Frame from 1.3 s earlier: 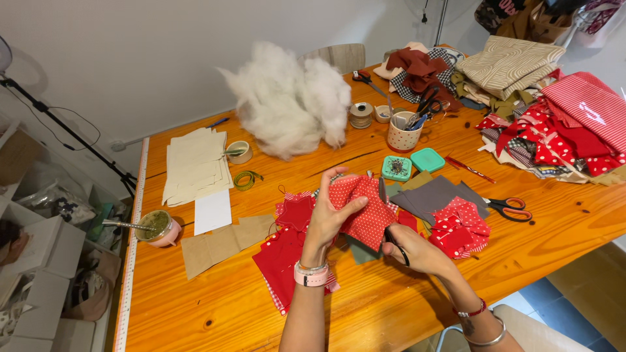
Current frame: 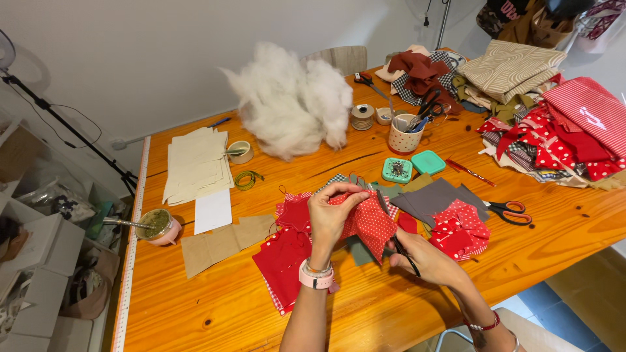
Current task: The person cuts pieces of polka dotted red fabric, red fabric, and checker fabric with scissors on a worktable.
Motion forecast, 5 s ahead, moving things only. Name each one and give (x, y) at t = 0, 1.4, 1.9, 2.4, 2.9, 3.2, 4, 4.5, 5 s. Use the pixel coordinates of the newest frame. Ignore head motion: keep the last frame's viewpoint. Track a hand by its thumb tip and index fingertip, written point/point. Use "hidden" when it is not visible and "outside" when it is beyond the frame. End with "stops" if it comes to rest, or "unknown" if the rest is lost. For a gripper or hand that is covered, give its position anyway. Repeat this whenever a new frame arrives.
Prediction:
black-handled scissors: (394, 235) (398, 237) (398, 231) (398, 233) (400, 216) (416, 189) (432, 211) (415, 191) (433, 180)
red polka dot fabric piece: (370, 220) (376, 227) (375, 227) (376, 230) (374, 231) (381, 242) (384, 235) (386, 241) (357, 191)
left hand: (372, 194)/(361, 187) (378, 204)/(371, 200) (377, 201)/(367, 203) (381, 206)/(373, 206) (379, 207)/(371, 205) (388, 224)/(380, 200) (388, 208)/(380, 192) (393, 207)/(378, 195) (306, 203)/(360, 182)
right hand: (385, 265)/(386, 245) (393, 254)/(379, 240) (390, 250)/(375, 215) (391, 257)/(381, 218) (387, 242)/(396, 237) (379, 215)/(398, 203) (396, 233)/(409, 219) (389, 220)/(405, 208) (390, 186)/(414, 186)

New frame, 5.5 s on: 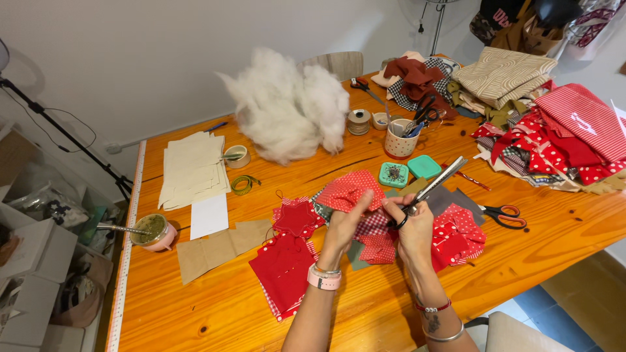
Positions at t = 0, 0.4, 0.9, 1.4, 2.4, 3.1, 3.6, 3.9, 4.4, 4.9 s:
black-handled scissors: (424, 194) (417, 205) (394, 225) (390, 226) (393, 226) (391, 223) (392, 220) (390, 213) stops
red polka dot fabric piece: (350, 193) (346, 185) (356, 186) (356, 184) (359, 189) (362, 190) (366, 192) stops
left hand: (375, 189)/(359, 188) (373, 198)/(354, 185) (383, 207)/(359, 189) (383, 205)/(361, 186) (371, 191)/(364, 200) (374, 191)/(367, 199) (363, 184)/(362, 186) (363, 186)/(360, 184) stops
right hand: (382, 199)/(403, 200) (387, 216)/(396, 214) (386, 241)/(382, 237) (379, 244)/(385, 238) (387, 242)/(382, 233) (382, 236)/(371, 222) (380, 241)/(376, 229) (391, 231)/(371, 230) (383, 237)/(373, 248) (379, 230)/(371, 223)

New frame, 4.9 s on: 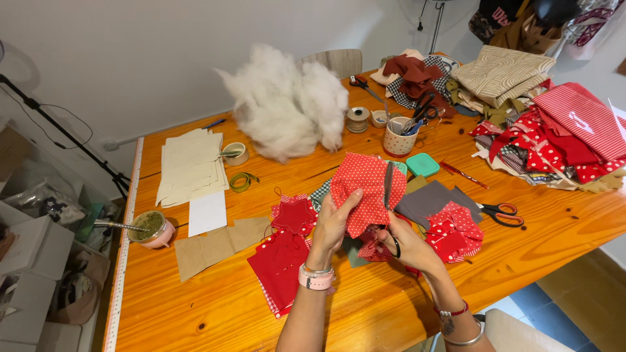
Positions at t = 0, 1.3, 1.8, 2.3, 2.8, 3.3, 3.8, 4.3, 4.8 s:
black-handled scissors: (387, 213) (387, 225) (385, 230) (386, 230) (386, 232) (384, 230) (380, 223) stops
red polka dot fabric piece: (365, 191) (360, 195) (358, 199) (358, 201) (359, 203) (356, 205) (356, 202) (363, 207) (363, 209)
left hand: (361, 187)/(361, 183) (348, 185)/(346, 176) (343, 191)/(340, 183) (366, 208)/(344, 182) (367, 215)/(346, 184) (367, 214)/(349, 185) (375, 212)/(355, 182) (377, 218)/(362, 189) (377, 219)/(363, 189)
right hand: (377, 228)/(369, 221) (391, 245)/(377, 243) (384, 261)/(384, 251) (390, 254)/(384, 248) (387, 255)/(381, 246) (386, 260)/(381, 246) (387, 247)/(365, 242) (389, 244)/(361, 236) (376, 248)/(365, 250)

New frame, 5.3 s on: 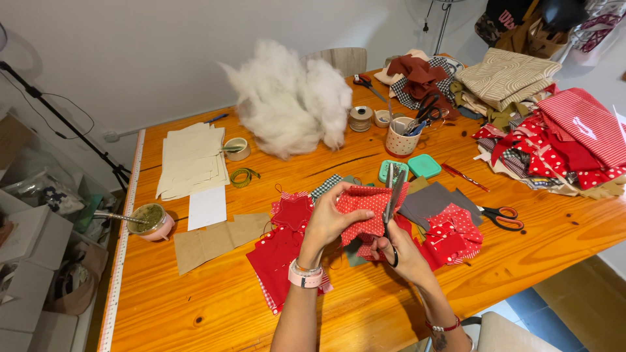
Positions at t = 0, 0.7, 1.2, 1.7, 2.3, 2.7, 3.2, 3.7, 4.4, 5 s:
black-handled scissors: (387, 217) (390, 233) (388, 233) (390, 235) (387, 233) (386, 233) (385, 232) (384, 225) (387, 220) (387, 218)
left hand: (376, 217)/(364, 189) (359, 194)/(362, 197) (352, 191)/(354, 199) (379, 210)/(363, 193) (374, 207)/(359, 188) (374, 211)/(361, 190) (372, 197)/(366, 200) (376, 200)/(371, 202) (377, 200)/(372, 210) (375, 199)/(371, 210)
right hand: (377, 244)/(369, 237) (397, 250)/(379, 251) (389, 256)/(387, 258) (391, 256)/(381, 251) (386, 258)/(380, 252) (388, 255)/(378, 246) (383, 258)/(374, 248) (384, 248)/(370, 242) (388, 250)/(366, 238) (388, 246)/(366, 232)

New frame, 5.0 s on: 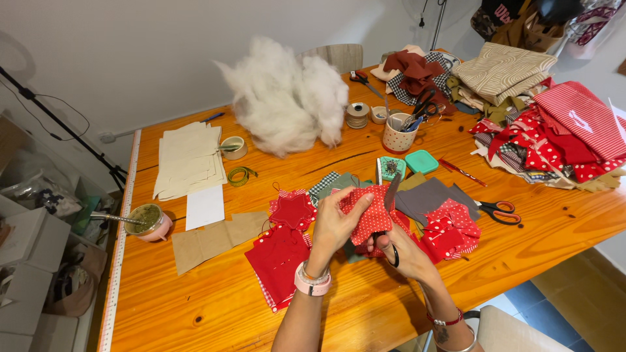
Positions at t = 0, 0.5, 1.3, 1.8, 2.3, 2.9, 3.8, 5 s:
black-handled scissors: (385, 215) (388, 213) (436, 230) (461, 235) (411, 235) (387, 229) (417, 200) (431, 197)
red polka dot fabric piece: (369, 213) (370, 215) (411, 233) (321, 201) (281, 217) stops
red and white checkered fabric piece: hidden hidden (359, 210) (359, 210) (366, 209) (365, 209) (381, 208) (391, 194)
red polka dot fabric offcut: hidden hidden (404, 257) (409, 251) (421, 244) (439, 235) stops
left hand: (372, 196)/(369, 207) (377, 202)/(372, 210) (417, 221)/(406, 208) (321, 185)/(313, 182) (356, 214)/(339, 202) (361, 203)/(356, 198) (377, 203)/(373, 203) (381, 186)/(381, 182)
right hand: (386, 243)/(364, 229) (388, 248)/(366, 224) (426, 250)/(423, 255) (439, 239)/(436, 246) (394, 256)/(408, 251) (379, 249)/(388, 246) (375, 207)/(396, 203) (399, 197)/(414, 193)

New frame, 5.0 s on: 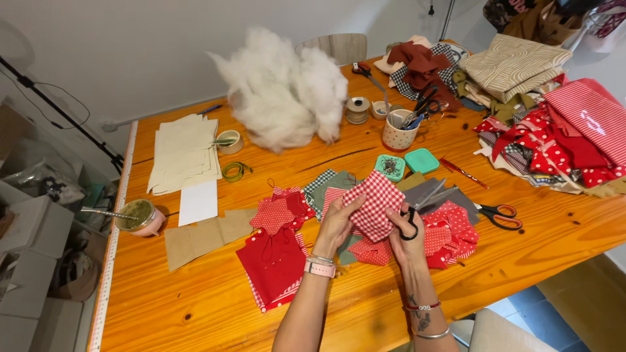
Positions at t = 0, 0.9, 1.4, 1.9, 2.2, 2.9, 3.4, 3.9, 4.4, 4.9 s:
black-handled scissors: (415, 208) (403, 236) (380, 258) (376, 258) (376, 259) (372, 255) stops
red and white checkered fabric piece: (374, 205) (338, 220) (339, 225) (337, 223) (339, 228) (335, 226) (337, 223) (335, 220) (339, 226) (336, 225)
left hand: (365, 196)/(366, 192) (338, 215)/(335, 201) (344, 223)/(339, 209) (342, 220)/(336, 207) (356, 239)/(336, 212) (358, 233)/(339, 207) (355, 236)/(333, 207) (352, 233)/(328, 206) (354, 238)/(331, 212) (353, 240)/(327, 212)
right hand: (383, 208)/(398, 204) (393, 250)/(384, 241) (372, 281)/(376, 269) (369, 289)/(374, 275) (370, 282)/(372, 272) (367, 287)/(374, 274) (370, 280)/(371, 269) (368, 280)/(371, 268) (368, 279)/(371, 265) (365, 285)/(369, 267)

